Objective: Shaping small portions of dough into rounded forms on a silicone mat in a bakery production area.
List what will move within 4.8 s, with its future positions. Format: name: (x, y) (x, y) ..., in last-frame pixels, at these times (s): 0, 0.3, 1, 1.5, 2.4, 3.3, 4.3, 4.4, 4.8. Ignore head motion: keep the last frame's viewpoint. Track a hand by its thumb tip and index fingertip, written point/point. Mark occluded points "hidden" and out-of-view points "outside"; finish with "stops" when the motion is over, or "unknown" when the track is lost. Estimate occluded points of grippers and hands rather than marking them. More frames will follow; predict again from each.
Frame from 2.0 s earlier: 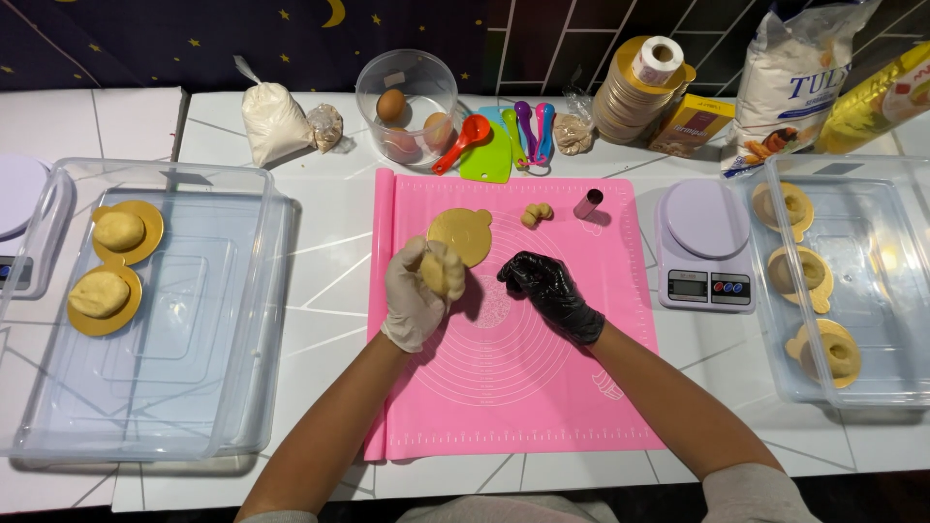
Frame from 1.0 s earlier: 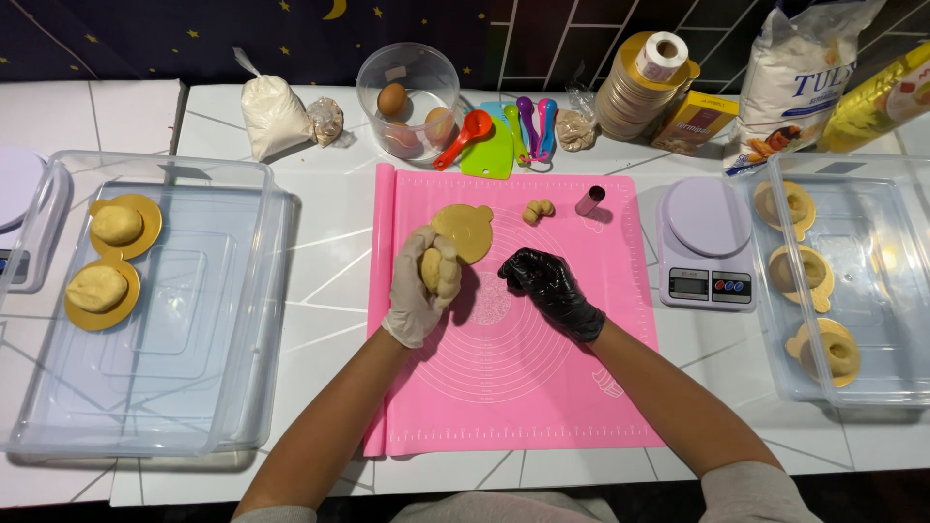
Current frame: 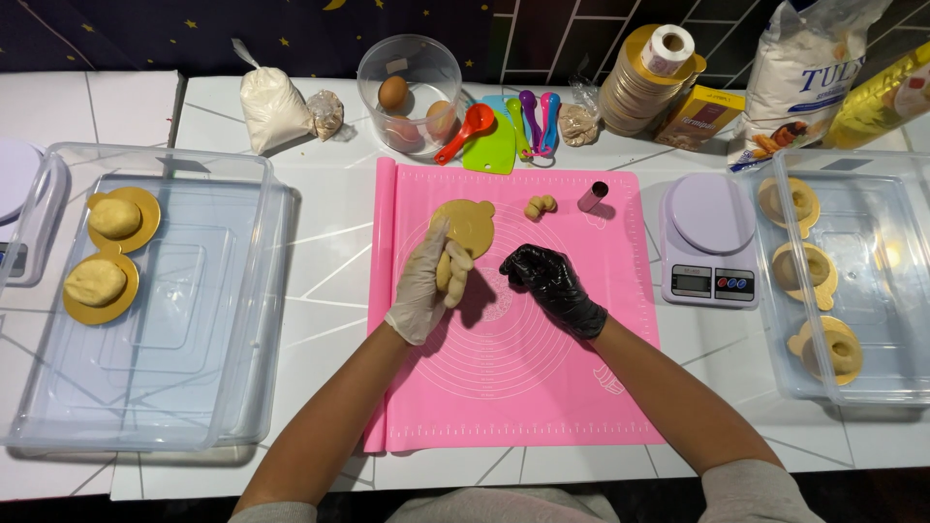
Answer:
pale yellow dough ball: (443, 272) (456, 266) (432, 269) (466, 258) (536, 262) (538, 264) (554, 277) (554, 279) (545, 259)
left hand: (443, 227)/(463, 240) (444, 228)/(477, 246) (427, 228)/(442, 255) (448, 226)/(485, 212) (440, 223)/(481, 214) stops
right hand: (506, 258)/(504, 274) (506, 259)/(504, 275) (505, 259)/(504, 275) (493, 282)/(497, 245) (539, 224)/(509, 231) (535, 232)/(518, 232) (550, 229)/(553, 257) (553, 227)/(559, 262) (545, 232)/(522, 228)

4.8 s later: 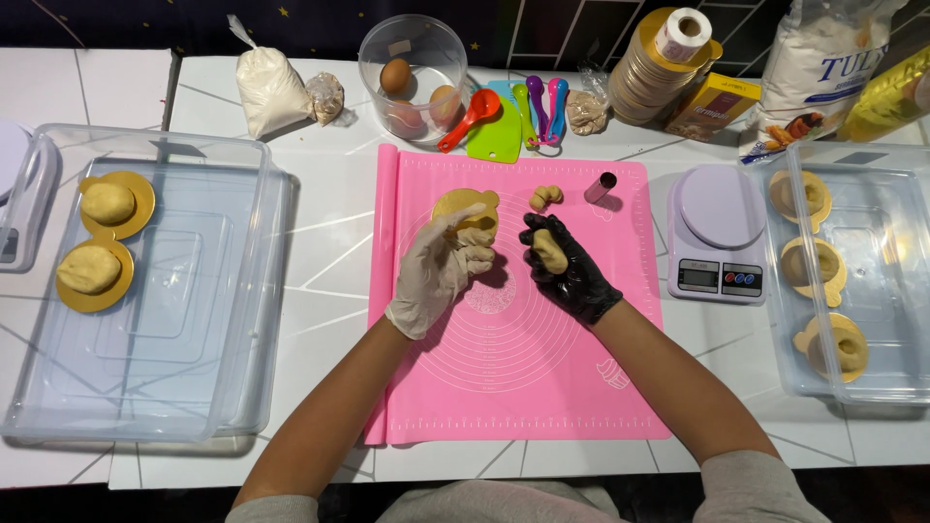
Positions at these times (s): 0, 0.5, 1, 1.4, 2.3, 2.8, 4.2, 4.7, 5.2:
pale yellow dough ball: (549, 251) (555, 257) (557, 260) (555, 257) (550, 255) (553, 256) (529, 233) (525, 235) (517, 239)
right hand: (550, 223)/(526, 219) (556, 220)/(532, 226) (557, 216)/(540, 237) (550, 222)/(532, 238) (558, 213)/(540, 235) (557, 220)/(524, 223) (526, 227)/(507, 211) (512, 241)/(507, 235) (525, 224)/(506, 226)

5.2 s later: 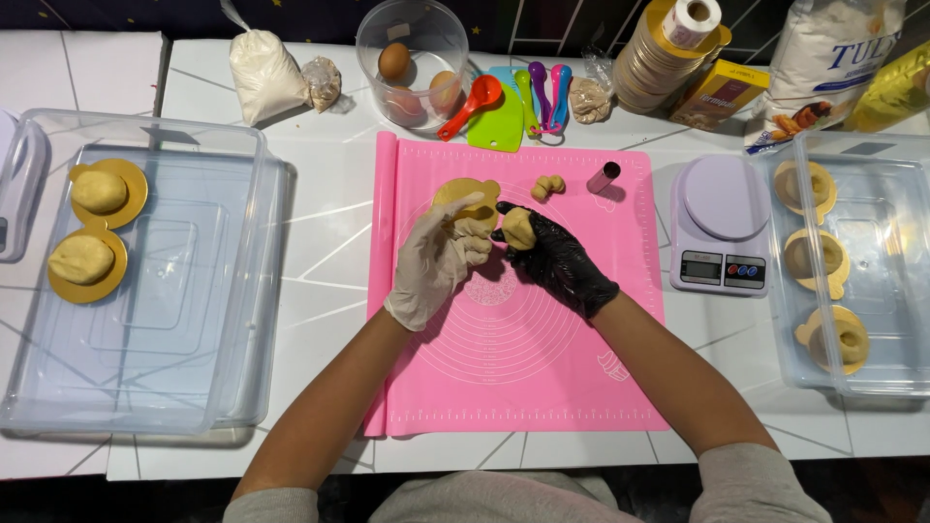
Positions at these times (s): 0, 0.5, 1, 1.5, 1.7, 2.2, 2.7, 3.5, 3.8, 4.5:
pale yellow dough ball: (519, 228) (523, 231) (527, 238) (547, 236) (528, 236) (522, 228) (561, 233) (534, 219) (539, 229) (529, 239)
right hand: (527, 213)/(508, 215) (515, 230)/(508, 219) (529, 221)/(516, 229) (555, 207)/(521, 221) (538, 212)/(514, 211) (519, 229)/(502, 216) (578, 200)/(543, 238) (528, 222)/(515, 210) (522, 239)/(518, 222) (530, 217)/(511, 216)

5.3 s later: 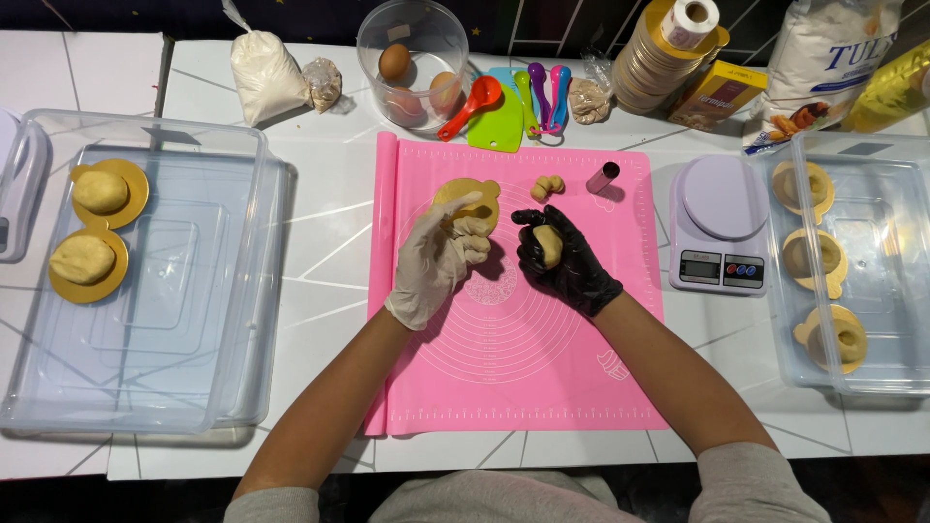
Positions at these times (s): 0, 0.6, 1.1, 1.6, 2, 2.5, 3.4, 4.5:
right hand: (542, 218)/(513, 216) (549, 213)/(533, 220) (559, 204)/(552, 248) (555, 209)/(529, 218) (561, 198)/(534, 227) (546, 218)/(522, 218) (550, 210)/(531, 220) (541, 213)/(529, 221)

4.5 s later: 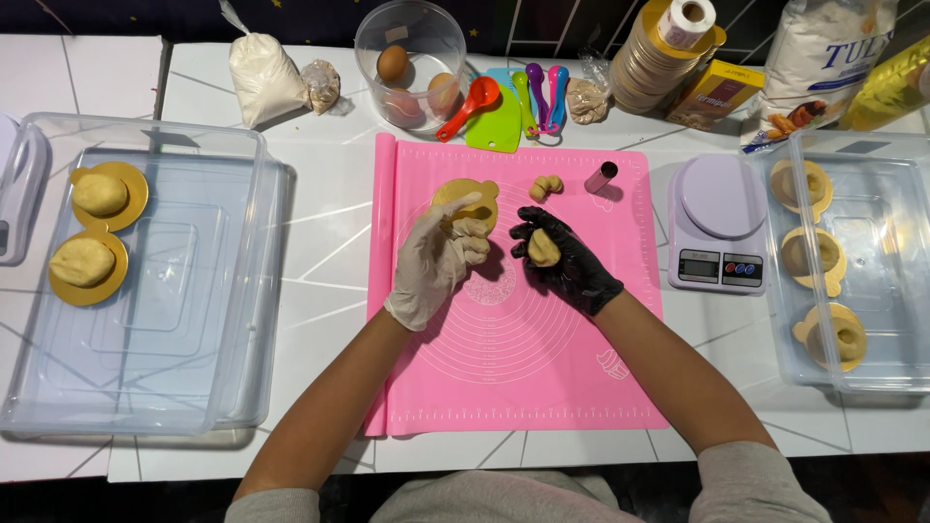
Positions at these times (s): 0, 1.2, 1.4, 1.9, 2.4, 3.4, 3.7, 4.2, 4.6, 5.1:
pale yellow dough ball: (543, 248) (539, 242) (549, 244) (549, 251) (544, 243) (548, 235) (559, 240) (516, 238) (483, 254) (452, 248)
left hand: (433, 207)/(474, 194) (433, 207)/(475, 195) (433, 207)/(474, 195) (432, 207)/(474, 195) (434, 208)/(476, 199) (433, 206)/(475, 198) (432, 207)/(475, 198) (440, 208)/(481, 203) (481, 215)/(509, 232) (447, 207)/(474, 221)
right hand: (540, 213)/(527, 221) (540, 217)/(519, 208) (552, 208)/(527, 213) (552, 204)/(539, 225) (539, 209)/(519, 206) (561, 201)/(521, 205) (565, 200)/(542, 229) (509, 243)/(518, 205) (481, 274)/(499, 220) (532, 226)/(510, 221)

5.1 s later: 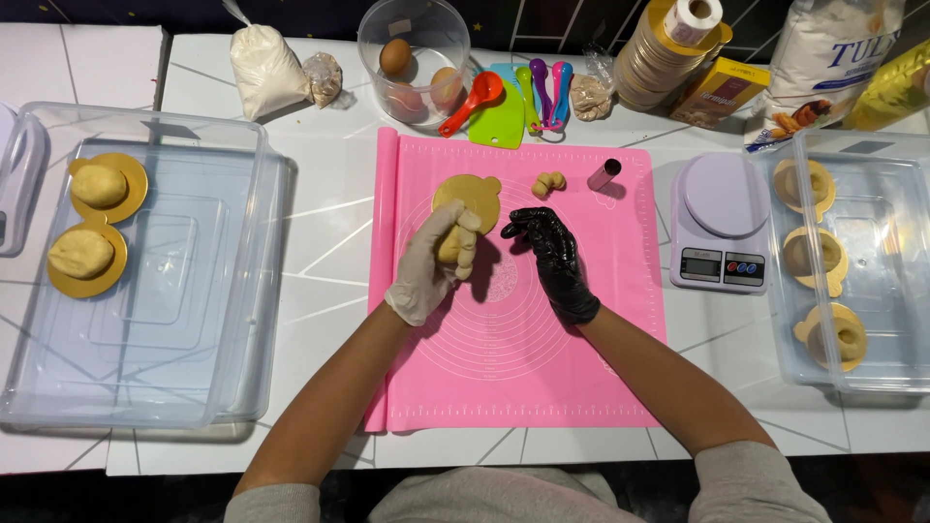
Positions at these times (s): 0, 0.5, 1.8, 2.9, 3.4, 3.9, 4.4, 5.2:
pale yellow dough ball: (455, 244) (447, 249) (452, 238) (453, 246) (439, 241) (453, 239) (455, 240) (459, 267)
left hand: (451, 203)/(477, 217) (440, 199)/(454, 233) (431, 207)/(461, 201) (466, 216)/(476, 190) (416, 198)/(467, 224) (431, 195)/(477, 200) (456, 209)/(475, 190) (447, 201)/(501, 211)
right hand: (536, 222)/(513, 217) (532, 224)/(507, 221) (529, 225)/(504, 227) (527, 224)/(503, 229) (526, 225)/(504, 227) (520, 228)/(507, 222) (527, 234)/(512, 225) (456, 288)/(458, 241)

